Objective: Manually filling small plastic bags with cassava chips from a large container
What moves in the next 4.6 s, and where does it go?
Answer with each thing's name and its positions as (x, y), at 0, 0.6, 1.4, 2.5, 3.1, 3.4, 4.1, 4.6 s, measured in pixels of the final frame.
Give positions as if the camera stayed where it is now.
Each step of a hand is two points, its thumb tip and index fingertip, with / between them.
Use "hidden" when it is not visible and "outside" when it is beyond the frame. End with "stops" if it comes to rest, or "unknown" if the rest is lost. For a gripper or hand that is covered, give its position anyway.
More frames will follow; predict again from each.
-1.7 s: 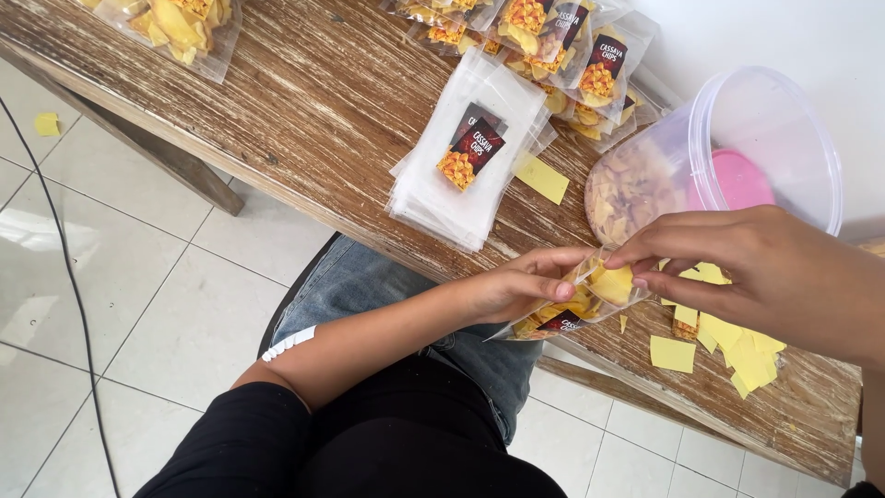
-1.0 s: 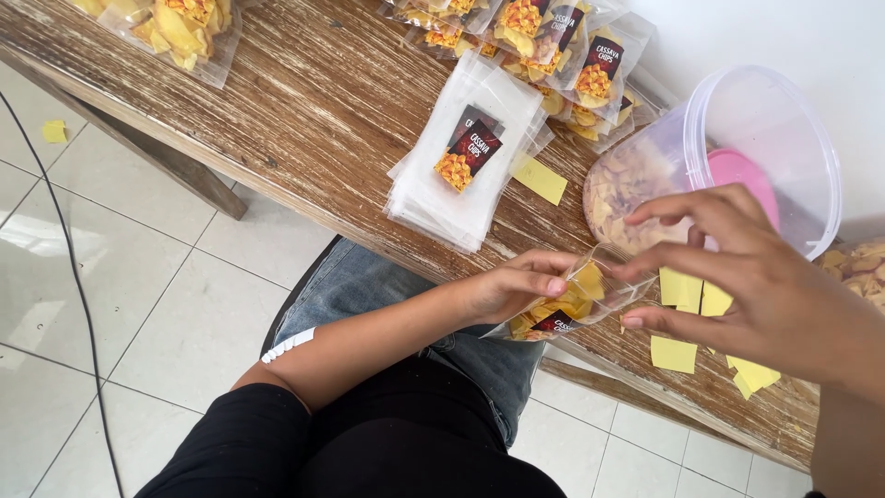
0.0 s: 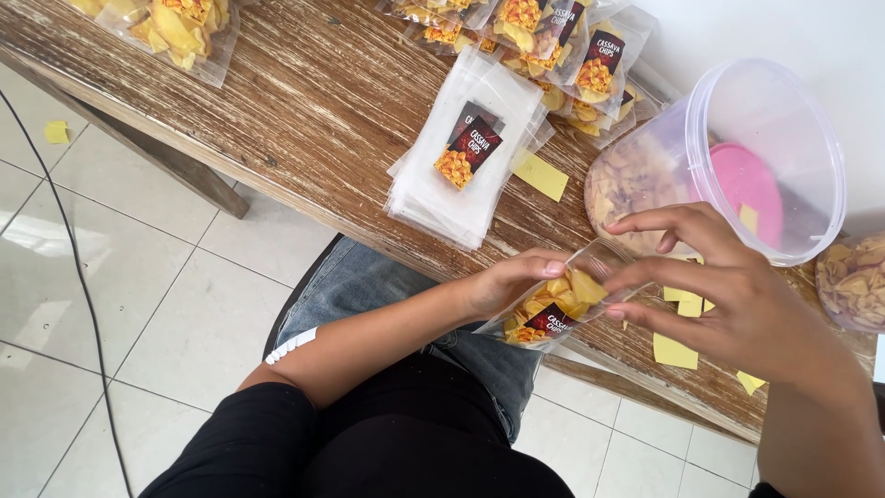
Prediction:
clear cassava chips bag with dark label: (556, 302) (616, 276) (589, 276) (556, 292) (545, 299) (543, 299) (539, 298) (532, 296)
left hand: (561, 273)/(605, 286) (550, 276)/(589, 252) (531, 271)/(561, 255) (614, 287)/(618, 264) (604, 278)/(601, 275) (589, 265)/(588, 263) (585, 266)/(583, 265) (580, 259)/(578, 256)
right hand: (621, 319)/(605, 289) (696, 299)/(680, 296) (668, 312)/(661, 308) (626, 287)/(621, 286) (603, 288)/(604, 285) (600, 284)/(599, 281) (588, 280)/(586, 280) (586, 274)/(581, 266)

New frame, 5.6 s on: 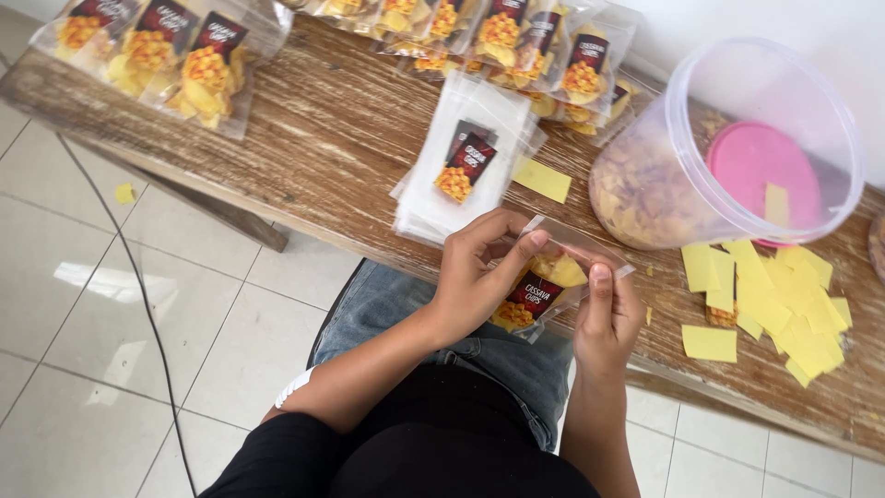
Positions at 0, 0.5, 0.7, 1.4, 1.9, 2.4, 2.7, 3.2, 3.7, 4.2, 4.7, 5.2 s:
clear cassava chips bag with dark label: (542, 286) (479, 220) (414, 103) (282, 75) (264, 81) (289, 72) stops
clear cassava chips bag with dark label: (466, 166) (466, 166) (466, 166) (466, 166) (466, 166) (466, 166) (466, 166) (566, 258) (559, 261) (551, 262) (551, 265) (549, 271)
left hand: (539, 234)/(541, 245) (425, 188)/(426, 169) (312, 153)/(288, 129) (239, 127)/(212, 111) (263, 121)/(234, 114) (466, 184)/(410, 136) (485, 193)/(450, 161) (538, 243)/(525, 236) (623, 288)/(602, 294) (611, 268)/(593, 293) (615, 279)/(596, 299) (614, 293)/(588, 303)
right hand: (599, 266)/(574, 251) (540, 193)/(534, 188) (458, 73)/(460, 61) (322, 81)/(310, 23) (345, 98)/(313, 30) (494, 155)/(486, 107) (561, 238)/(563, 201) (628, 274)/(632, 264) (607, 304)/(608, 293) (592, 290)/(594, 279) (596, 297)/(592, 286) (597, 300)/(589, 294)

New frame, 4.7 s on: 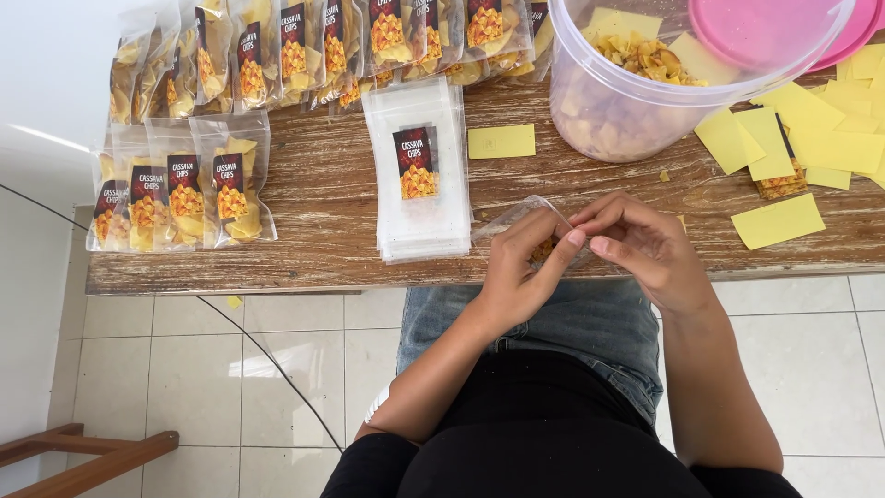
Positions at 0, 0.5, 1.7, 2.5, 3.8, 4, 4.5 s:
clear cassava chips bag with dark label: (532, 232) (533, 238) (549, 232) (608, 268) (584, 294) (584, 276) (565, 268)
left hand: (581, 229)/(577, 254) (588, 243)/(570, 262) (585, 260)/(577, 278) (544, 248)/(506, 198) (567, 292)/(608, 261) (559, 276)/(602, 236) (517, 235)/(593, 207)
right hand: (591, 245)/(586, 234) (592, 247)/(583, 244) (599, 253)/(605, 250) (647, 292)/(646, 277) (597, 304)/(604, 292) (668, 127)/(632, 135) (605, 93)/(582, 66)

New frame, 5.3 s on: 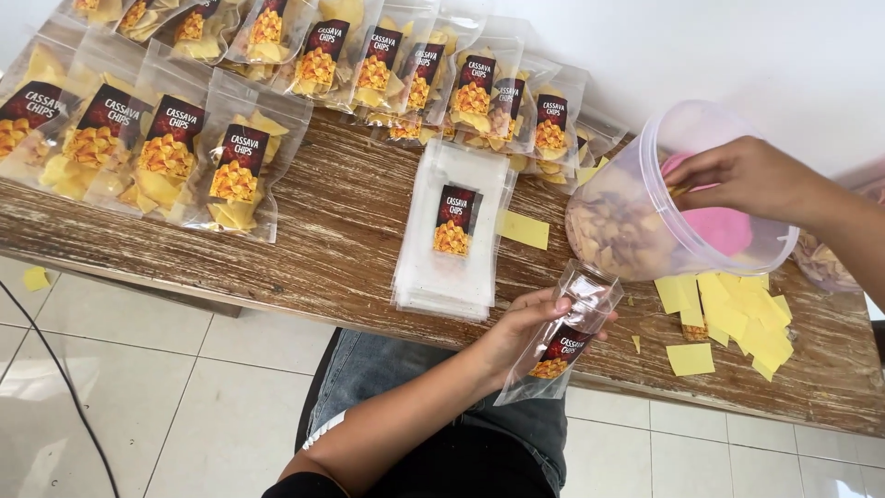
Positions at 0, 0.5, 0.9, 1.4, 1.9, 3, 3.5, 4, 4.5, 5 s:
clear cassava chips bag with dark label: (561, 343) (572, 353) (578, 356) (574, 357) (567, 358) stops
handful of yellow cassava chips: (676, 191) (758, 207) (656, 298) (636, 309) (552, 386) stops
left hand: (568, 306)/(603, 299) (584, 329)/(617, 311) (586, 345)/(617, 319) (578, 348)/(613, 317) (566, 330)/(612, 316) (558, 335)/(618, 323) (558, 338)/(621, 327) (548, 338)/(612, 324) (558, 333)/(618, 321) (560, 336)/(619, 323)
right hand: (679, 204)/(664, 189) (773, 215)/(763, 190) (668, 310)/(650, 281) (649, 322)/(626, 295) (649, 315)/(612, 307) (636, 284)/(625, 269) (714, 196)/(707, 180) (624, 227)/(595, 181) (615, 256)/(581, 220) (620, 261)/(601, 238)

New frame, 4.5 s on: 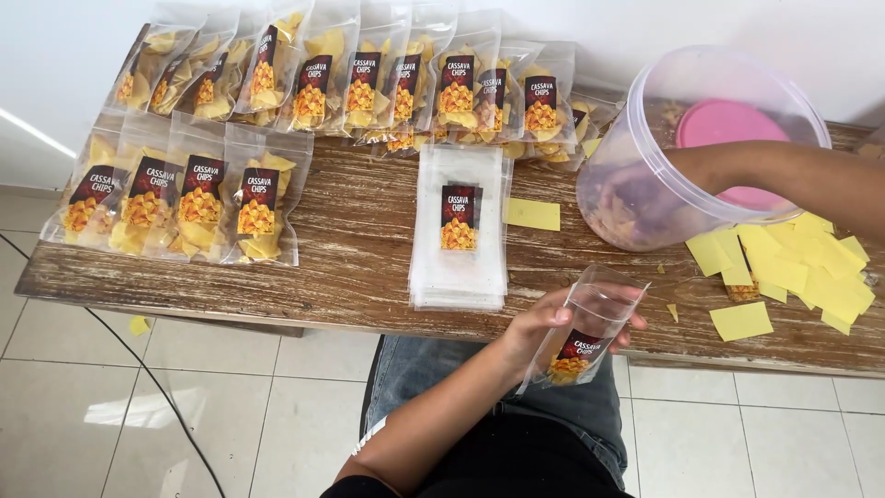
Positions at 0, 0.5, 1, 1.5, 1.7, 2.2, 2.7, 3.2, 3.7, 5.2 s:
handful of yellow cassava chips: hidden hidden hidden (708, 146) (752, 144) (637, 288) (572, 354) hidden hidden hidden
left hand: (570, 316)/(637, 295) (570, 319)/(638, 297) (568, 319)/(636, 298) (569, 320)/(633, 296) (569, 325)/(634, 297) (570, 339)/(626, 305) (572, 342)/(629, 305) (576, 346)/(629, 314) (574, 348)/(626, 314) (568, 341)/(623, 310)
right hand: (636, 226)/(597, 196) (641, 231)/(618, 211) (659, 204)/(637, 202) (715, 152)/(701, 129) (750, 159)/(757, 122) (642, 313)/(621, 289) (640, 312)/(602, 303) (673, 217)/(646, 207) (635, 235)/(579, 203) (684, 182)/(658, 170)

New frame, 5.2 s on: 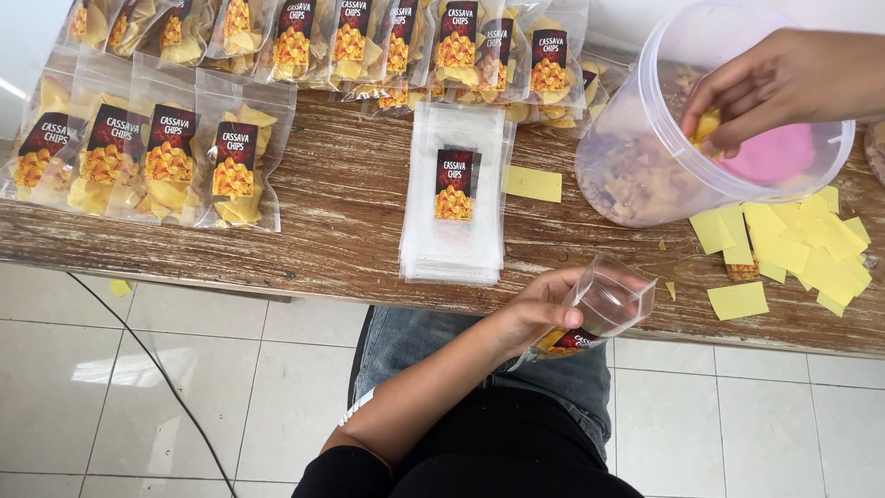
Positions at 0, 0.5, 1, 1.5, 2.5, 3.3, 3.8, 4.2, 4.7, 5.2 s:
handful of yellow cassava chips: (709, 131) (743, 172) (631, 267) (621, 279) hidden hidden hidden hidden hidden hidden
left hand: (580, 320)/(637, 288) (587, 311)/(640, 282) (585, 316)/(625, 289) (583, 315)/(630, 284) (590, 316)/(631, 291) (585, 332)/(634, 293) (585, 331)/(632, 297) (588, 334)/(630, 309) (587, 334)/(633, 307) (586, 331)/(633, 301)
right hand: (712, 153)/(682, 139) (758, 196)/(723, 178) (647, 293)/(605, 276) (646, 294)/(593, 284) (658, 233)/(628, 236) unknown

